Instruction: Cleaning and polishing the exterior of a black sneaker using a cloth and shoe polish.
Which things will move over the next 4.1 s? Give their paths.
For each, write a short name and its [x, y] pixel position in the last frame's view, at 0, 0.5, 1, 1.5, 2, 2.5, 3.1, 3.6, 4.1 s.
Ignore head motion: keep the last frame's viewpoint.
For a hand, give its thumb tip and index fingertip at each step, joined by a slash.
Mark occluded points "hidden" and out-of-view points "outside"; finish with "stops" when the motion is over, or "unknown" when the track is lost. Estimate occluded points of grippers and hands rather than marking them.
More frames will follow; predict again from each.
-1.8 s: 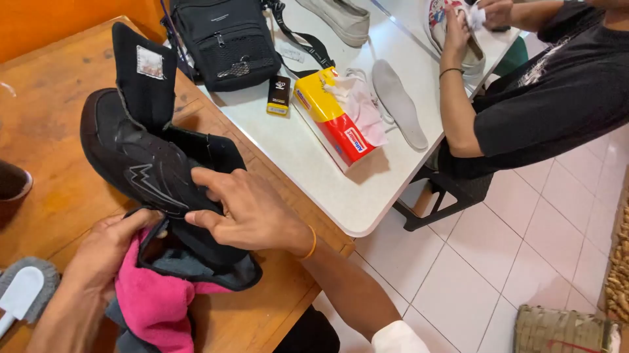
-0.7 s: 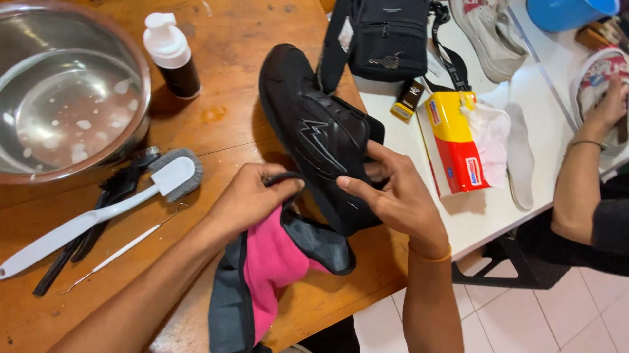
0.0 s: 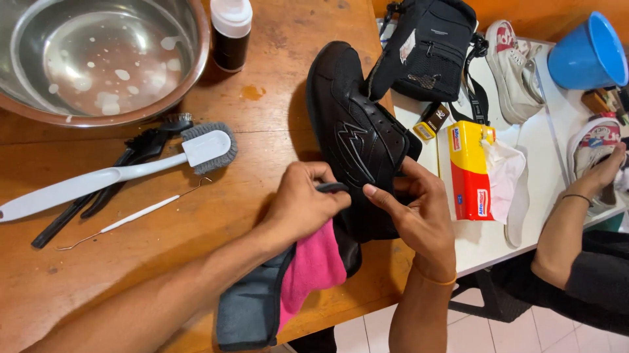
black sneaker: [359, 139] [354, 143] [364, 142] [375, 138] [379, 136] [382, 138] [380, 136] [375, 135] [374, 134]
pink and gray cloth: [293, 273] [297, 280] [296, 247] [320, 290] [324, 288] [322, 287] [303, 266] [307, 287] [299, 276]
left hand: [345, 197]/[341, 195] [354, 218]/[347, 213] [337, 167]/[332, 165] [382, 240]/[375, 238] [359, 231]/[368, 211] [381, 233]/[375, 214] [351, 189]/[352, 178] [385, 218]/[378, 223] [390, 219]/[380, 222]
right hand: [362, 187]/[369, 173] [369, 196]/[369, 177] [374, 191]/[372, 163] [385, 186]/[386, 160] [387, 182]/[390, 157] [391, 182]/[393, 158] [390, 185]/[393, 154] [388, 185]/[390, 161] [391, 186]/[392, 163]

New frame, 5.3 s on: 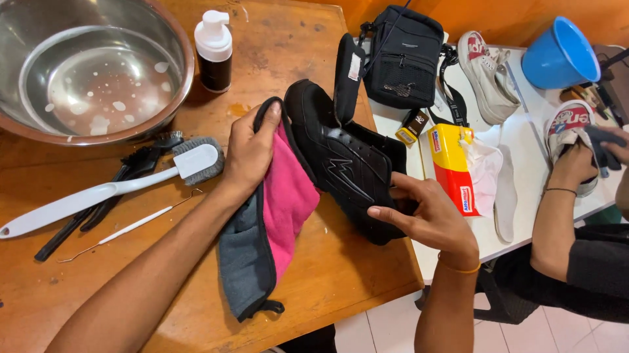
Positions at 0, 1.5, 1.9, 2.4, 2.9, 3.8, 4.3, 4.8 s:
black sneaker: [346, 165] [356, 147] stops
pink and gray cloth: [269, 216] [277, 247] [282, 238] [280, 230] [279, 238] [278, 249] stops
left hand: [279, 103]/[289, 125] [339, 182]/[329, 172] [327, 147]/[320, 162] [320, 140]/[313, 154] [320, 158]/[329, 143] [337, 180]/[338, 170] [335, 176]/[334, 172] [327, 176]/[334, 175]
right hand: [376, 211]/[379, 198] [369, 184]/[370, 157] [368, 182]/[369, 157] [367, 181]/[367, 158] [368, 181]/[368, 159] [367, 178]/[368, 158] [368, 179]/[368, 162] [366, 176]/[367, 167]

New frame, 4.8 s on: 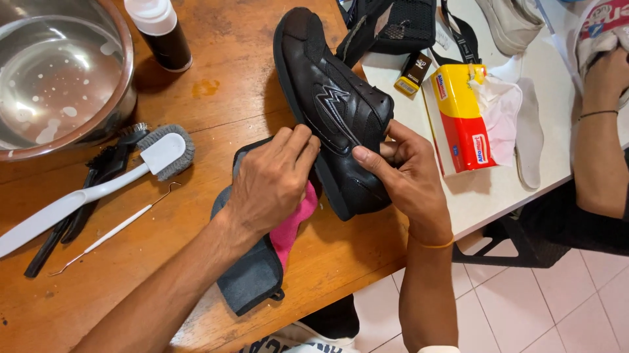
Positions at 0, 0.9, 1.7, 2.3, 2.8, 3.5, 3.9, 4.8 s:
black sneaker: [332, 110] [339, 110] [333, 110] [330, 113] [331, 110] [334, 109] [326, 111] [350, 113]
pink and gray cloth: [263, 240] [260, 205] [262, 237] [257, 208] [255, 216] [256, 215] [258, 212] [263, 234]
left hand: [305, 149]/[314, 147] [339, 198]/[345, 197] [314, 137]/[310, 139] [338, 192]/[340, 195] [319, 194]/[323, 208] [342, 197]/[331, 191] [327, 193]/[332, 193] [297, 169]/[282, 188]
right hand: [349, 144]/[349, 133] [357, 140]/[361, 133] [340, 145]/[344, 125] [346, 139]/[346, 125] [346, 149]/[350, 121] [350, 148]/[354, 117] [341, 149]/[344, 134] [379, 154]/[376, 120]

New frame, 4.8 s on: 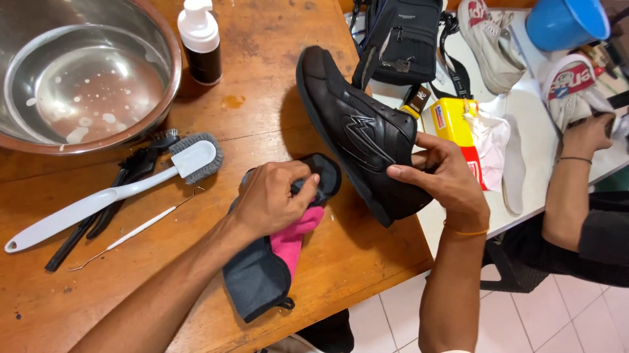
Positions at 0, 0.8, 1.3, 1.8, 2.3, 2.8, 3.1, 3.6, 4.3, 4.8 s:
black sneaker: [364, 132] [342, 156] [352, 155] [353, 135] [340, 133] [342, 132] [347, 135] [351, 129] stops
pink and gray cloth: [275, 240] [264, 251] [266, 247] [270, 266] stops
left hand: [316, 179]/[300, 196] [310, 215]/[285, 212] [311, 166]/[306, 186] [337, 181]/[306, 161] [310, 172]/[317, 153] [305, 168]/[303, 144] [318, 167]/[306, 129] [322, 171]/[309, 130] [317, 162]/[306, 129] [318, 174]/[311, 131]
right hand: [389, 170]/[387, 140] [371, 203]/[367, 179] [412, 115]/[374, 109] [375, 136]/[381, 117] [398, 136]/[381, 108] [388, 127]/[338, 126] [385, 130]/[353, 122] [388, 118]/[333, 116] [373, 129]/[347, 131] [372, 143]/[362, 150]

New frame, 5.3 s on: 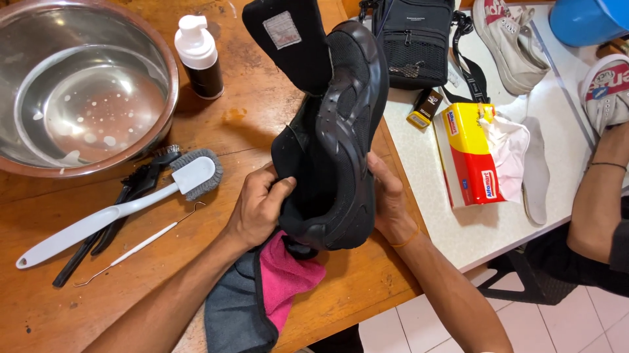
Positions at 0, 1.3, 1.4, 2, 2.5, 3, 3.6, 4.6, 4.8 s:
black sneaker: [332, 142] [347, 132] [345, 124] [337, 131] [339, 126] [334, 121] [333, 120] [332, 125] [332, 126]
pink and gray cloth: [265, 289] [243, 284] [219, 292] [189, 249] [276, 204] [282, 231] [281, 235] [270, 233] [271, 233]
left hand: [289, 182]/[290, 197] [244, 269]/[230, 229] [184, 308]/[191, 245] [137, 273]/[152, 313] [309, 248]/[308, 218] [305, 206]/[310, 231] [307, 197]/[315, 224] [265, 170]/[273, 188] [263, 170]/[271, 189]
right hand: [371, 157]/[351, 149] [321, 169]/[294, 167] [318, 170]/[292, 169] [346, 159]/[325, 154] [352, 145]/[332, 140] [360, 133]/[324, 129] [366, 131]/[327, 126] stops

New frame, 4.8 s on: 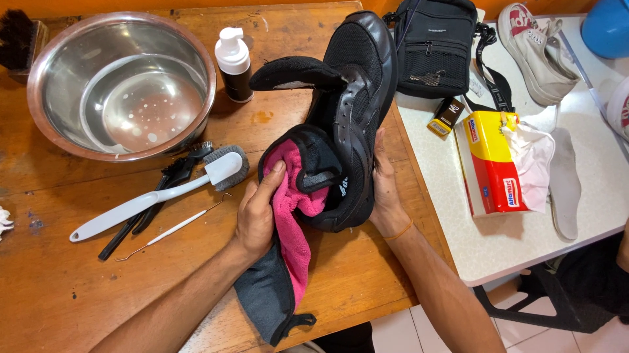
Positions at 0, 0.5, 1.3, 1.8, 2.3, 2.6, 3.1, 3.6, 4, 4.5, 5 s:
black sneaker: [350, 123] [360, 118] [417, 98] [394, 114] [411, 194] [394, 223] [334, 274] [335, 277] [339, 253] [337, 288] [333, 284]
pink and gray cloth: [289, 221] [272, 213] [282, 241] [284, 240] [296, 259] [277, 322] stops
left hand: [285, 158]/[291, 176] [246, 154]/[263, 174] [323, 193]/[318, 204] [322, 219]/[316, 208] [285, 221]/[299, 212] [286, 312]/[242, 233] [203, 310]/[230, 260] [235, 328]/[231, 328] [233, 321]/[230, 326] [222, 312]/[219, 318] [212, 309]/[212, 314]
right hand: [381, 129]/[345, 122] [393, 120]/[365, 114] [426, 119]/[408, 106] [403, 122]/[393, 99] [426, 212]/[410, 170] [396, 242]/[380, 205] [343, 280]/[332, 230] [334, 280]/[331, 228] [333, 253]/[345, 218] [300, 298]/[302, 264] [307, 291]/[324, 256]

